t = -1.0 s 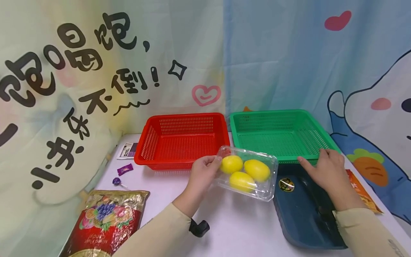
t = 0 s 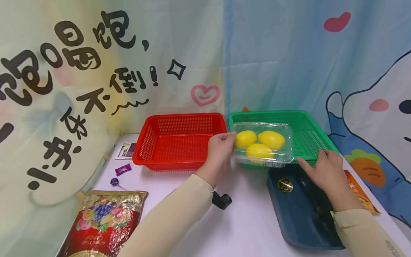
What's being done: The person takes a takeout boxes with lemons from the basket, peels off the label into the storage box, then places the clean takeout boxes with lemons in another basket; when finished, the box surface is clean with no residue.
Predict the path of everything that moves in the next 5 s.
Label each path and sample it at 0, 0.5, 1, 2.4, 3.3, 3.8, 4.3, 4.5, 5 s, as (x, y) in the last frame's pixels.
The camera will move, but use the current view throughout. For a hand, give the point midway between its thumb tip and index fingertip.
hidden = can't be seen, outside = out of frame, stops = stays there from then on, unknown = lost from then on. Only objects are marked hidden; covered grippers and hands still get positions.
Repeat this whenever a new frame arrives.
clear plastic box of lemons: (261, 143) (266, 136) (266, 135) (271, 136) (272, 138) (272, 141) (271, 143) stops
left hand: (238, 134) (243, 128) (245, 129) (252, 128) (257, 129) (258, 132) (256, 133) (256, 133) (257, 136)

